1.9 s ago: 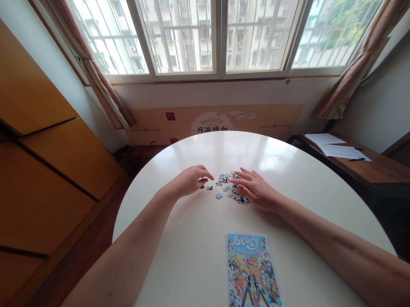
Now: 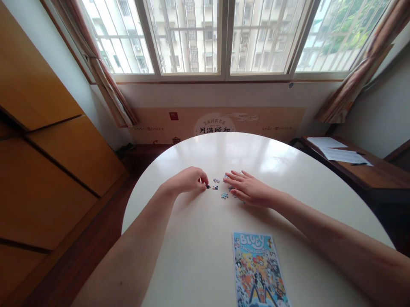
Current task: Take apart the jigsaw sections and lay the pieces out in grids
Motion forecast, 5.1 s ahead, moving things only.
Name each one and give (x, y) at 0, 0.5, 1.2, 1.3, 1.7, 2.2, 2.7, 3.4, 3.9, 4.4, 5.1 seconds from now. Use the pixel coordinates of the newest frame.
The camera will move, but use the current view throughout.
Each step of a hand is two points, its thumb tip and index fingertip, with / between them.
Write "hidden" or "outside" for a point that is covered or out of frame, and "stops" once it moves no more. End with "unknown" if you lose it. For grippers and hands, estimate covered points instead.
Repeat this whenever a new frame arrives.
white and purple jigsaw piece: (217, 181) (217, 181) hidden hidden hidden hidden hidden hidden (202, 186) (206, 186) hidden
left hand: (204, 188)/(208, 187) (210, 178)/(218, 180) (208, 177)/(220, 180) (209, 181)/(223, 184) (217, 185)/(227, 190) (227, 184)/(234, 181) (222, 171)/(222, 180) (207, 174)/(208, 178) (197, 187)/(200, 188) (204, 187)/(206, 186) (202, 182)/(206, 180)
right hand: (231, 193)/(222, 181) (243, 188)/(234, 178) (231, 185)/(224, 178) (233, 186)/(225, 181) (248, 181)/(239, 174) (242, 186)/(235, 183) (243, 187)/(236, 184) (244, 187)/(236, 183) (245, 187)/(236, 183) (238, 196)/(228, 186) (223, 193)/(216, 188)

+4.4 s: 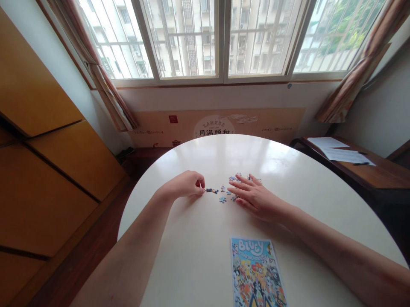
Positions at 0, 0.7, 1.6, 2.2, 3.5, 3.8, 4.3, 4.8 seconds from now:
dark navy jigsaw piece: (209, 190) (209, 191) (209, 190) (210, 177) hidden hidden hidden hidden
orange and navy jigsaw piece: (215, 191) (214, 192) (213, 175) (216, 176) stops
blue and white jigsaw piece: (223, 188) (223, 188) (223, 188) (223, 188) (225, 179) (224, 176) stops
left hand: (202, 192)/(204, 190) (200, 187)/(204, 184) (207, 191)/(208, 190) (207, 176)/(211, 177) (214, 180)/(218, 176) (216, 180)/(220, 177) (212, 178)/(217, 173) (210, 180)/(218, 176)
right hand: (237, 201)/(226, 190) (221, 198)/(214, 193) (215, 176)/(212, 181) (219, 177)/(218, 185) (225, 180)/(225, 184) (225, 177)/(223, 180) (227, 172)/(224, 175) (225, 178)/(220, 180)

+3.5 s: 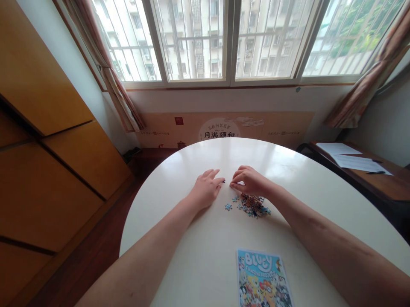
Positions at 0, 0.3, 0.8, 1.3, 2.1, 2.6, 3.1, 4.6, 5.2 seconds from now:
lavender blue jigsaw piece: hidden hidden hidden hidden hidden (226, 194) (199, 180) (201, 177) (200, 177)
left hand: (219, 185)/(224, 181) (221, 186)/(226, 182) (217, 183)/(223, 177) (215, 185)/(224, 181) (214, 183)/(222, 188) (214, 193)/(227, 196) (195, 182)/(199, 183) (195, 170)/(194, 172) (199, 175)/(198, 174)
right hand: (231, 186)/(231, 190) (231, 182)/(229, 186) (234, 177)/(230, 180) (231, 183)/(226, 185) (245, 188)/(239, 184) (239, 196)/(231, 191) (263, 174)/(257, 175) (273, 168)/(266, 172) (272, 169)/(264, 173)

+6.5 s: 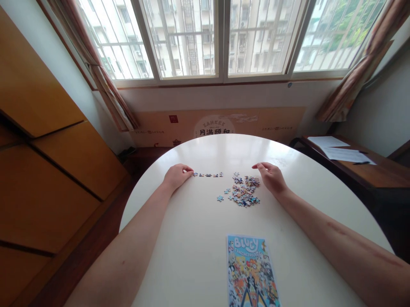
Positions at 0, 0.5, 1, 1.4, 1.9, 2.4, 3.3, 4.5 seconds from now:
blue patterned jigsaw piece: hidden hidden hidden (227, 188) (214, 188) (214, 188) (193, 181) (196, 175)
left hand: (193, 172)/(193, 173) (195, 168)/(196, 169) (219, 186)/(224, 187) (223, 186)/(229, 188) (192, 171)/(195, 171) (188, 175)/(189, 175) (189, 183)/(194, 185) (194, 175)/(196, 173)
right hand: (258, 164)/(252, 169) (248, 174)/(242, 176) (239, 185)/(231, 186) (242, 177)/(236, 181) stops

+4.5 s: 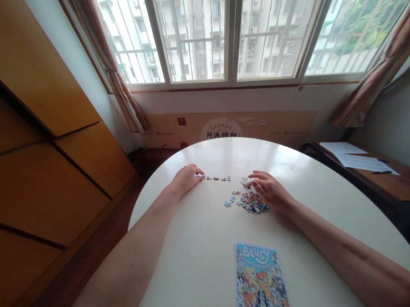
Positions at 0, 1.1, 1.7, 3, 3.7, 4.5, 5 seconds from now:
left hand: (201, 177)/(203, 175) (196, 176)/(197, 176) (198, 177)/(202, 177) (228, 196)/(233, 195) (231, 199)/(234, 192) (229, 204)/(233, 191) (230, 193)/(232, 188)
right hand: (253, 182)/(246, 188) (259, 175)/(252, 182) (261, 173)/(253, 180) (261, 178)/(255, 181) (253, 197)/(243, 196) (249, 194)/(244, 194) (251, 188)/(250, 188)

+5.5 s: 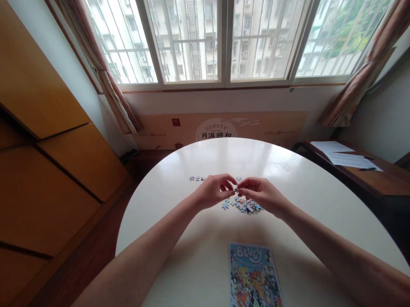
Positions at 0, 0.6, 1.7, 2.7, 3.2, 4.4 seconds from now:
multicolored jigsaw piece: (236, 188) (192, 166) (198, 173) stops
pale blue jigsaw piece: (239, 178) (239, 178) (239, 178) (239, 178) (239, 178) (230, 176)
left hand: (234, 192)/(237, 186) (197, 166)/(196, 164) (200, 172)/(198, 171) (200, 173)/(199, 171) (199, 165)/(198, 168) (225, 176)/(229, 176)
right hand: (239, 189)/(238, 189) (258, 177)/(255, 176) (259, 176)/(255, 176) (260, 176)/(256, 175) (261, 177)/(254, 176) (261, 177)/(253, 177)

